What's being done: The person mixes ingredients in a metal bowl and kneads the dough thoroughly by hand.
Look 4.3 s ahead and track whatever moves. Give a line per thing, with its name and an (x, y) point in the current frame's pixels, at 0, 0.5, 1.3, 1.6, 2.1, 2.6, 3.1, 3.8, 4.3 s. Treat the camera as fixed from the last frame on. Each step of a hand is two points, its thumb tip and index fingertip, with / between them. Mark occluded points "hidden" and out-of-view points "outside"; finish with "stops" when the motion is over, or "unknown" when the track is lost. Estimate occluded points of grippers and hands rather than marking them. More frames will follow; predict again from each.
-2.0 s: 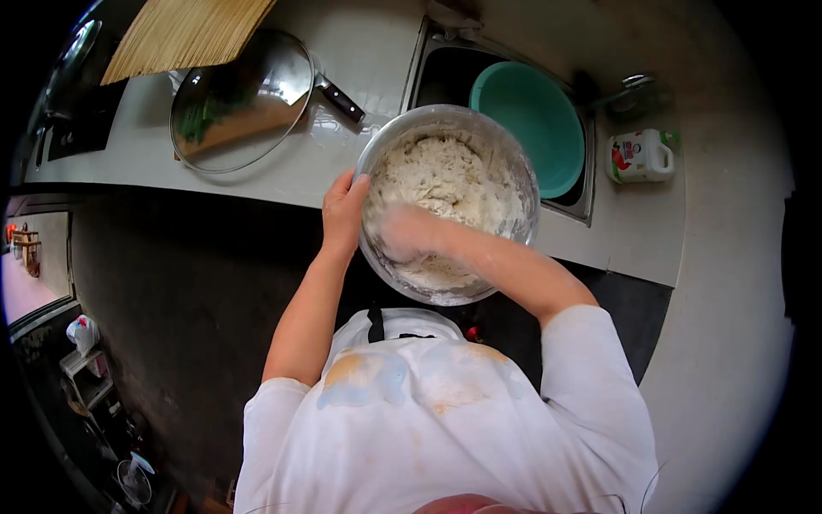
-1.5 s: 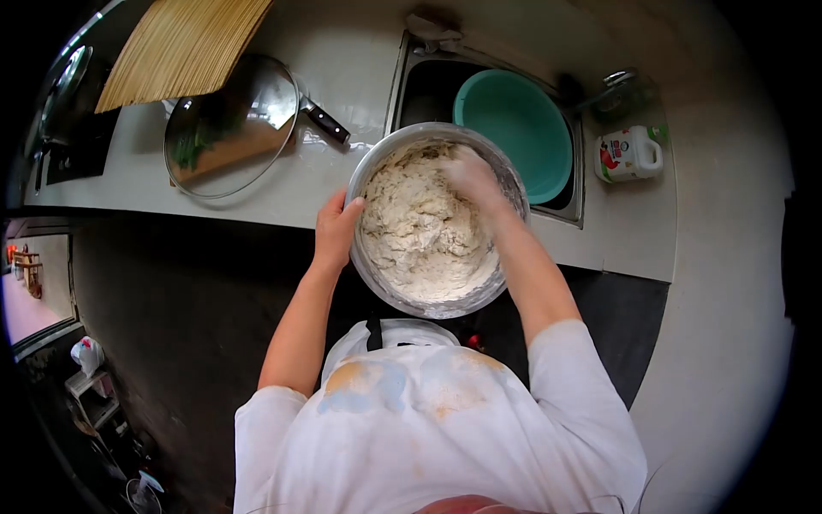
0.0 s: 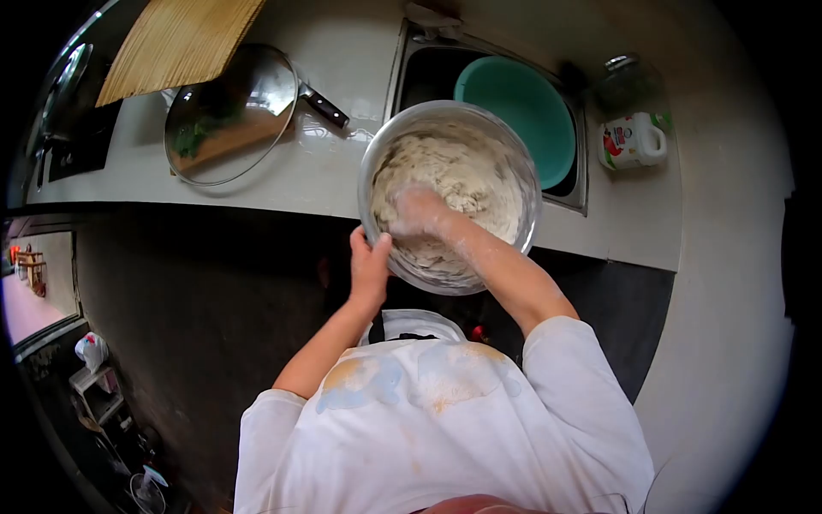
metal mixing bowl: (448, 198) (450, 203) (449, 202) (449, 196) (450, 196) (449, 193) (448, 191) (442, 190) (439, 184)
flour dough: (450, 199) (441, 207) (442, 207) (433, 206) (436, 206) (443, 202) (440, 203) (431, 200) (434, 197)
left hand: (380, 227)/(369, 216) (373, 188)/(381, 170) (374, 210)/(369, 179) (374, 211)/(371, 177) (376, 208)/(376, 178) (378, 207)/(375, 178) (378, 209)/(375, 180) (370, 187)/(366, 164) (367, 188)/(366, 166)
right hand: (393, 222)/(399, 205) (464, 191)/(467, 179) (489, 195)/(496, 178) (417, 149)/(426, 148) (458, 140)/(455, 137) (441, 253)/(436, 241) (432, 205)/(427, 194) (443, 181)/(453, 165) (424, 213)/(422, 204)

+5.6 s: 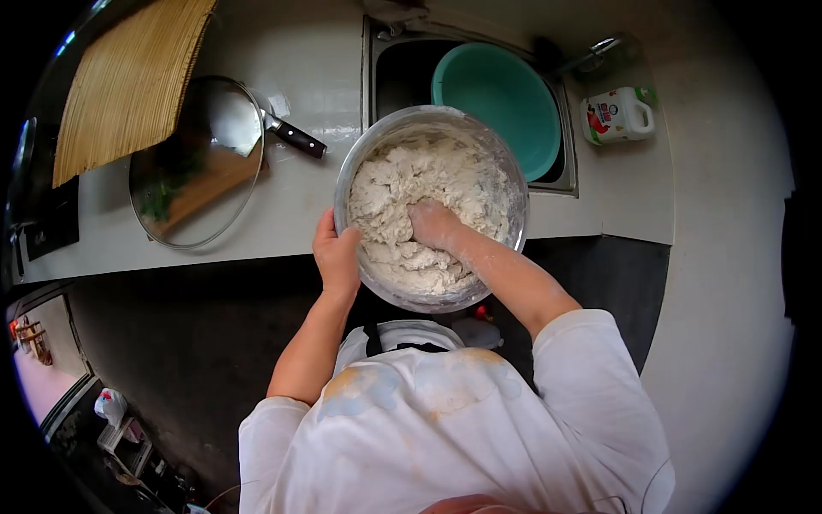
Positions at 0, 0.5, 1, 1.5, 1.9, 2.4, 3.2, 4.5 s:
left hand: (356, 231)/(349, 205) (356, 214)/(347, 179) (357, 211)/(345, 182) (356, 214)/(348, 180) (355, 220)/(347, 186) (358, 221)/(349, 186) (358, 220)/(351, 187) (352, 236)/(345, 208)
right hand: (414, 226)/(413, 217) (450, 231)/(454, 208) (426, 222)/(416, 215) (434, 185)/(436, 161) (418, 261)/(410, 236) (421, 233)/(418, 220) (450, 266)/(448, 260) (421, 245)/(435, 203)

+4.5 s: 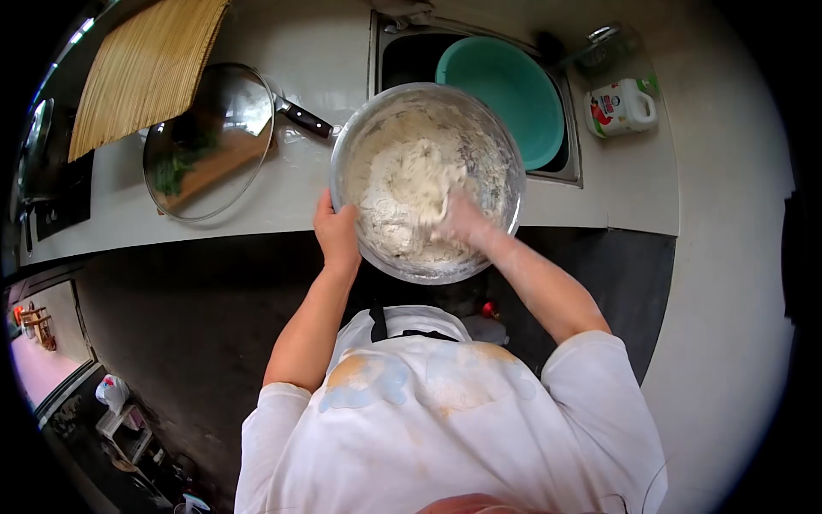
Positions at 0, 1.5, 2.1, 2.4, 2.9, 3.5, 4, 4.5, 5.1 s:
left hand: (353, 208)/(348, 182) (343, 196)/(337, 166) (344, 200)/(340, 169) (349, 225)/(338, 193) (354, 241)/(336, 206) (343, 203)/(332, 163) (349, 208)/(336, 174) (352, 210)/(335, 181) (341, 190)/(330, 162)
right hand: (421, 220)/(436, 181) (379, 163)/(377, 156) (367, 173)/(366, 158) (446, 131)/(446, 130) (457, 159)/(466, 135) (442, 144)/(452, 122) (385, 227)/(383, 193) (426, 205)/(427, 203) (449, 197)/(457, 159)

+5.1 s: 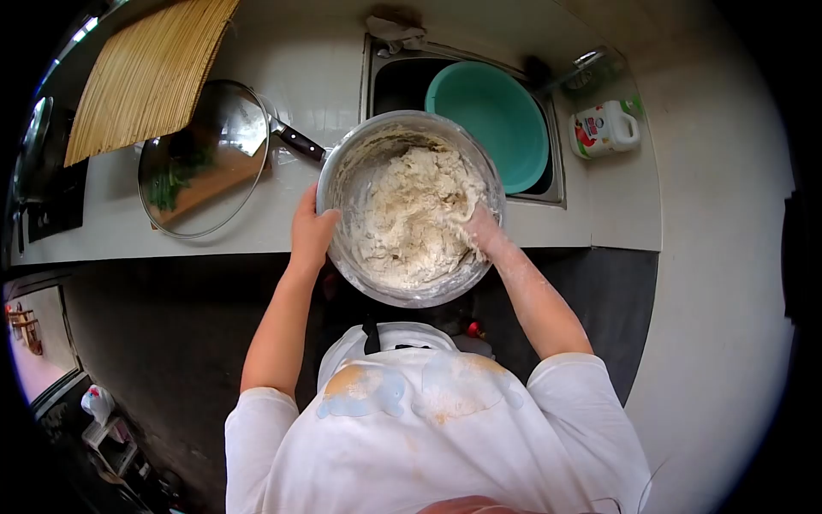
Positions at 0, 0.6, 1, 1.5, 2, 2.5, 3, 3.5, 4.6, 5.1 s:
flour dough: (417, 216) (409, 215) (403, 211) (402, 209) (409, 218) (404, 214) (411, 222) (411, 217) (399, 210) (402, 209)
left hand: (334, 213)/(323, 186) (340, 220)/(334, 192) (339, 220)/(331, 192) (339, 218)/(333, 190) (342, 218)/(333, 191) (341, 215)/(336, 187) (343, 215)/(338, 188) (344, 214)/(338, 187) (303, 146)/(301, 142) (308, 154)/(298, 152)
right hand: (437, 221)/(445, 185) (423, 254)/(418, 219) (406, 213)/(407, 213) (379, 156)/(380, 142) (432, 251)/(426, 245) (412, 231)/(411, 217) (372, 222)/(366, 199) (421, 227)/(413, 222) (406, 250)/(406, 209) (406, 250)/(411, 218)

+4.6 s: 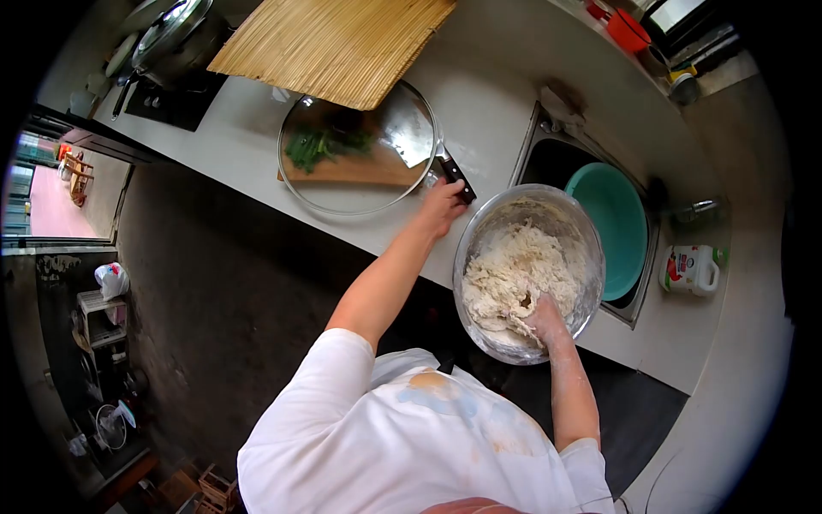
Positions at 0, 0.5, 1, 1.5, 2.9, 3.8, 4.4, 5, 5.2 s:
left hand: (461, 183)/(457, 177) (461, 192)/(451, 185) (444, 195)/(439, 184) (464, 241)/(457, 218) (474, 308)/(459, 272) (472, 291)/(462, 243) (469, 286)/(465, 245) (473, 286)/(466, 248) (474, 295)/(463, 257)
right hand: (508, 314)/(521, 279) (506, 313)/(520, 288) (503, 313)/(517, 283) (503, 312)/(518, 275) (522, 275)/(516, 261) (496, 267)/(491, 259) (488, 265)/(490, 247) (522, 293)/(519, 293) (511, 271)/(508, 272)

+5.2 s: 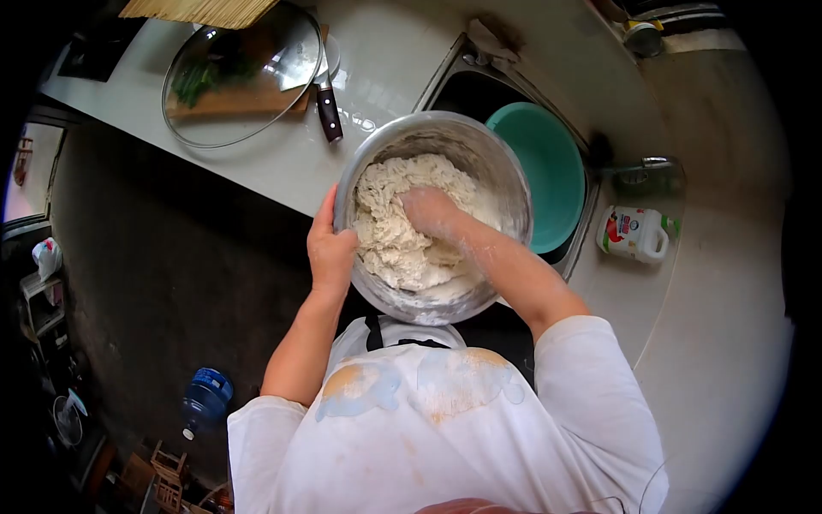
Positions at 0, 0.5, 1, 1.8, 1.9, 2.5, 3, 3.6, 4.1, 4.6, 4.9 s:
flour dough: (414, 222) (423, 228) (419, 225) (414, 219) (420, 220) (417, 218) (418, 245) (412, 226) (413, 230) (431, 236) (419, 218)
left hand: (352, 234)/(341, 189) (349, 239)/(333, 193) (360, 247)/(348, 210) (358, 247)/(351, 205) (358, 246)/(350, 204) (356, 245)/(346, 204) (355, 244)/(345, 204) (353, 240)/(341, 200) (355, 240)/(346, 196) (356, 244)/(345, 202) (357, 242)/(341, 202)
right hand: (410, 210)/(408, 212) (454, 246)/(461, 216) (430, 274)/(432, 231) (437, 261)/(440, 237) (452, 238)/(455, 218) (440, 171)/(441, 158) (428, 264)/(433, 251) (420, 231)/(421, 228) (399, 205)/(401, 188) (447, 288)/(448, 281) (423, 243)/(425, 240)

